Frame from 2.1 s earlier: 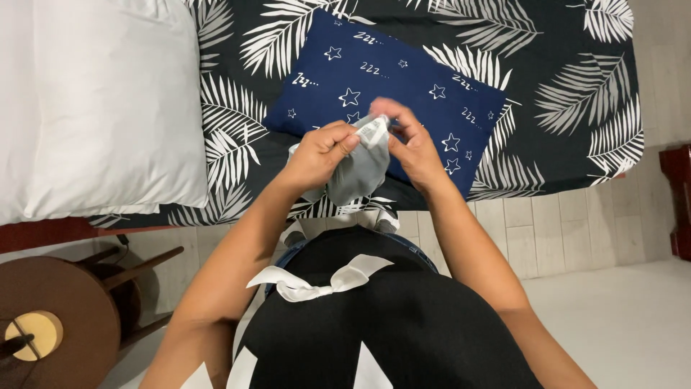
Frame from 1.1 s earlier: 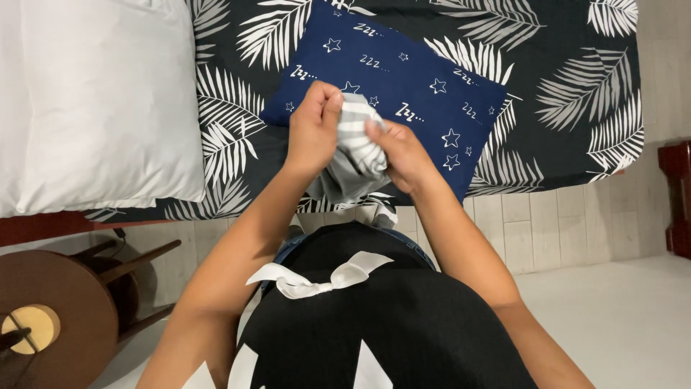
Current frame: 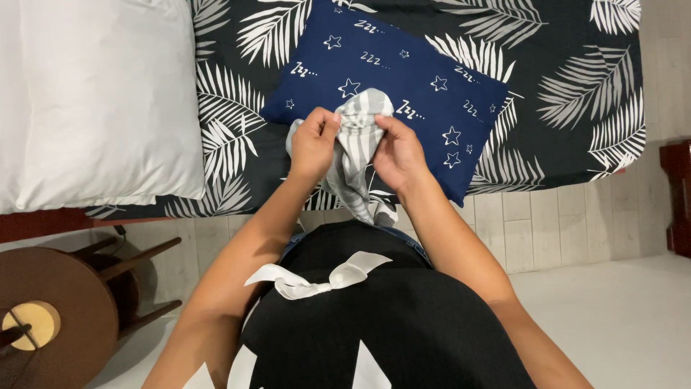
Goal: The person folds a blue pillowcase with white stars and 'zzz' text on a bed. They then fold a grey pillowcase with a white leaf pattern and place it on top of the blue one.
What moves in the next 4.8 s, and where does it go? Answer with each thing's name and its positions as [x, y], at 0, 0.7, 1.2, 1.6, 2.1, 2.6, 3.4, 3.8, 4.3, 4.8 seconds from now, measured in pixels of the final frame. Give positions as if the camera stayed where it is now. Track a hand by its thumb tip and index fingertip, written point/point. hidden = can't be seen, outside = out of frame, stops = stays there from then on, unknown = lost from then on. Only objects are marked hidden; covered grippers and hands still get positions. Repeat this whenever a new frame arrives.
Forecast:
grey pillowcase with white leaf pattern: [354, 153] [343, 158] [351, 133] [322, 88] [345, 116] [377, 118] [413, 121] [390, 116] [354, 139] [362, 151]
left hand: [338, 117]/[338, 126] [339, 117]/[334, 113] [336, 154]/[331, 139] [214, 38]/[208, 29] [345, 72]/[341, 63] [310, 157]/[308, 152] [345, 163]/[347, 158] [347, 109]/[357, 112] [321, 83]/[337, 68] [375, 139]/[373, 100]
right hand: [380, 117]/[368, 112] [364, 131]/[380, 96] [387, 63]/[390, 61] [500, 35]/[503, 48] [355, 129]/[399, 59] [502, 54]/[500, 57] [468, 85]/[470, 69] [460, 96]/[417, 81] [392, 135]/[399, 113] [385, 112]/[387, 110]

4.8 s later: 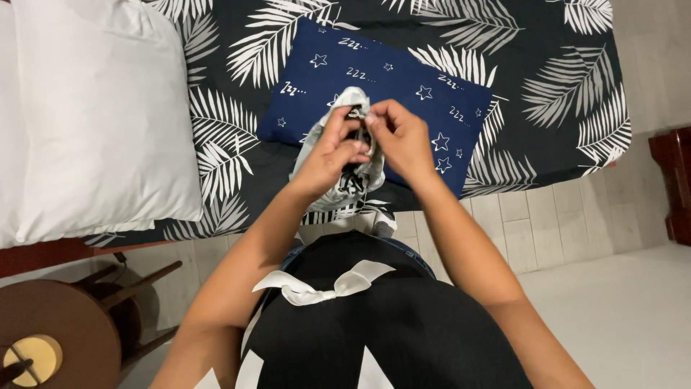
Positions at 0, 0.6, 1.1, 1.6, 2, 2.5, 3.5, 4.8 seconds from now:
grey pillowcase with white leaf pattern: [351, 157] [350, 119] [349, 104] [326, 129] [318, 149] [323, 149] [333, 145] [386, 149]
left hand: [362, 144]/[357, 107] [344, 90]/[369, 97] [331, 85]/[358, 77] [340, 163]/[335, 148] [379, 156]/[362, 140] [365, 155]/[360, 153] [381, 162]/[376, 166] [274, 115]/[270, 118]
right hand: [370, 117]/[371, 115] [355, 143]/[397, 105] [331, 170]/[338, 141] [400, 122]/[405, 133] [374, 122]/[381, 133] [372, 148]/[365, 154] [384, 154]/[388, 160] [540, 110]/[538, 122]

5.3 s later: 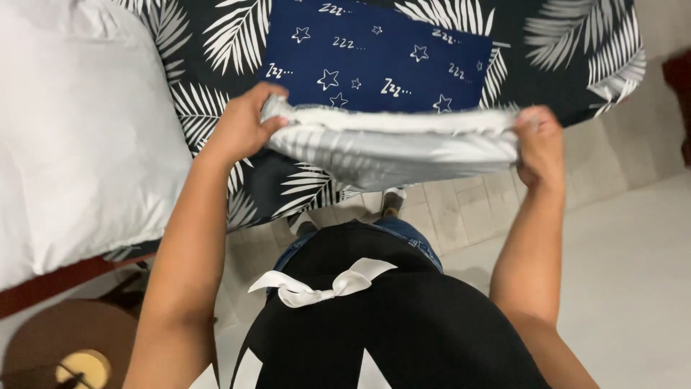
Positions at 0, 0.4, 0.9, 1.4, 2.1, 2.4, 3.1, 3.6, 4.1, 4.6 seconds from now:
grey pillowcase with white leaf pattern: [389, 149] [385, 131] [366, 54] [365, 80] [383, 69] [376, 56] [379, 73] [369, 75] [362, 72] [356, 77]
left hand: [288, 123]/[283, 96] [290, 60]/[299, 63] outside [281, 113]/[284, 117] [294, 112]/[287, 103] [407, 89]/[406, 61] [317, 20]/[308, 8] [321, 25]/[311, 9] [384, 25]/[385, 2] [404, 37]/[396, 18]
right hand: [522, 116]/[523, 121] [520, 126]/[518, 136] [478, 6]/[484, 7] [425, 135]/[421, 131] [452, 140]/[460, 138] [430, 72]/[433, 55] [345, 58]/[352, 34] [423, 41]/[434, 22] stops

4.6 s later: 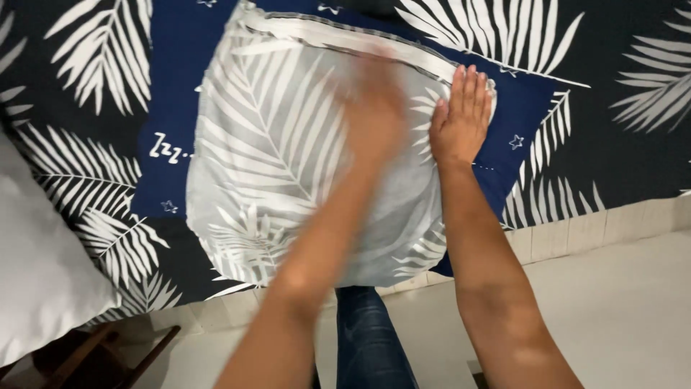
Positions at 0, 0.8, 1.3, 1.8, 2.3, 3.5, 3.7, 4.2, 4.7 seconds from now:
grey pillowcase with white leaf pattern: [324, 151] [348, 156] [347, 159] [364, 252] [383, 274] [337, 132] [341, 127] [346, 125] [350, 139]
left hand: [405, 98]/[398, 62] [242, 90]/[223, 59] [266, 78]/[255, 65] [306, 273]/[298, 236] [178, 222]/[177, 211] [173, 78]/[137, 48] [142, 141]/[154, 152] [161, 170]/[160, 170] [145, 177]/[154, 182]
right hand: [442, 100]/[463, 68] [292, 175]/[299, 138] [455, 154]/[522, 122] [398, 245]/[398, 233] [677, 338]/[680, 330] [509, 169]/[546, 147] [483, 218]/[495, 215] [490, 226]/[502, 226] [518, 261]/[518, 271]

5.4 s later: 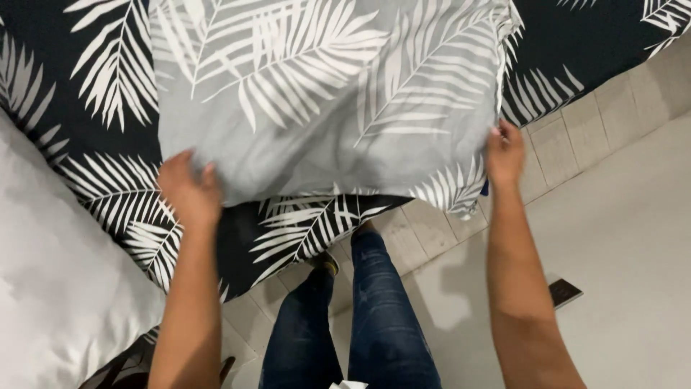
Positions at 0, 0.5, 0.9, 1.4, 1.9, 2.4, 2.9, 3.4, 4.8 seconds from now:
grey pillowcase with white leaf pattern: [333, 92] [326, 97] [332, 93] [323, 92] [319, 90] [325, 90] [330, 96] [328, 89] [345, 105]
left hand: [212, 170]/[190, 153] [338, 17]/outside outside outside [225, 62]/[199, 39] [397, 88]/[399, 54] [234, 16]/[208, 3] [257, 95]/[233, 72] [192, 183]/[185, 184]
right hand: [491, 130]/[500, 123] [495, 74]/[496, 83] [501, 69]/[507, 73] [486, 38]/[505, 22] [444, 81]/[469, 59] [379, 82]/[392, 49] [379, 77]/[390, 50] [378, 76]/[390, 44] [512, 171]/[516, 172]

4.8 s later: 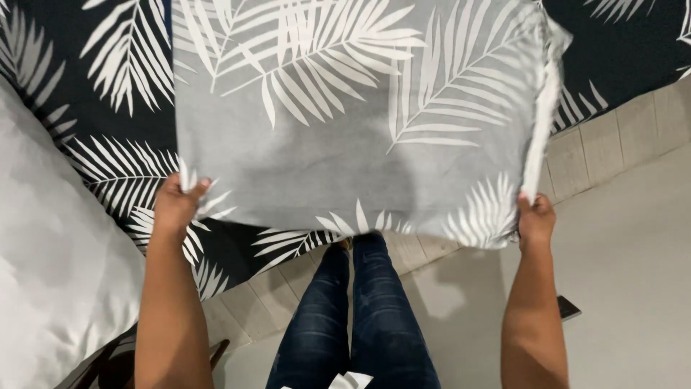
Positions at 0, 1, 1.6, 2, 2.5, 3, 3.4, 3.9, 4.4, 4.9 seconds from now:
grey pillowcase with white leaf pattern: [362, 113] [354, 106] [357, 92] [359, 92] [360, 97] [362, 108] [374, 124] [379, 87] [370, 93] [385, 96]
left hand: [203, 176]/[197, 175] [398, 149]/[389, 117] [312, 103]/[292, 80] [266, 60]/[244, 33] [222, 171]/[201, 166] [212, 170]/[197, 165] [164, 154]/[167, 154] [200, 73]/[211, 59] [343, 102]/[335, 65] [223, 101]/[201, 89]
right hand: [519, 195]/[523, 196] [447, 119]/[470, 100] [382, 93]/[394, 62] [380, 86]/[390, 58] [376, 88]/[386, 57] [510, 168]/[534, 169] [583, 157]/[580, 140] [550, 107]/[579, 99] [431, 105]/[459, 78] [294, 160]/[282, 128]

